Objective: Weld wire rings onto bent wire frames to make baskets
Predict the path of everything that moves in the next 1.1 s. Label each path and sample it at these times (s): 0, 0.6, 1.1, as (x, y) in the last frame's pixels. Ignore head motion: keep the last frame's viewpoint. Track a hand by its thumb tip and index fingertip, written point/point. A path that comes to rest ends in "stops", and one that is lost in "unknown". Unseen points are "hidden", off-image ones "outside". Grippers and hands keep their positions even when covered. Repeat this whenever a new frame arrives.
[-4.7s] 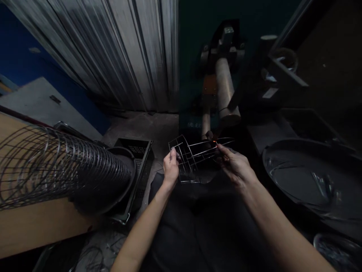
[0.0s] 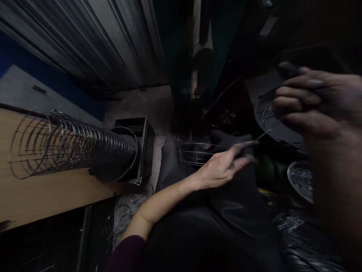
curved wire basket frame: (196, 154) (203, 149) (202, 118)
small bent wire piece: (268, 131) (207, 123) (202, 94)
left hand: (246, 160)/(252, 148) (196, 153)/(186, 131) (195, 124)/(183, 101)
right hand: (311, 60)/(272, 90) (202, 115)/(206, 115) (198, 85)/(201, 84)

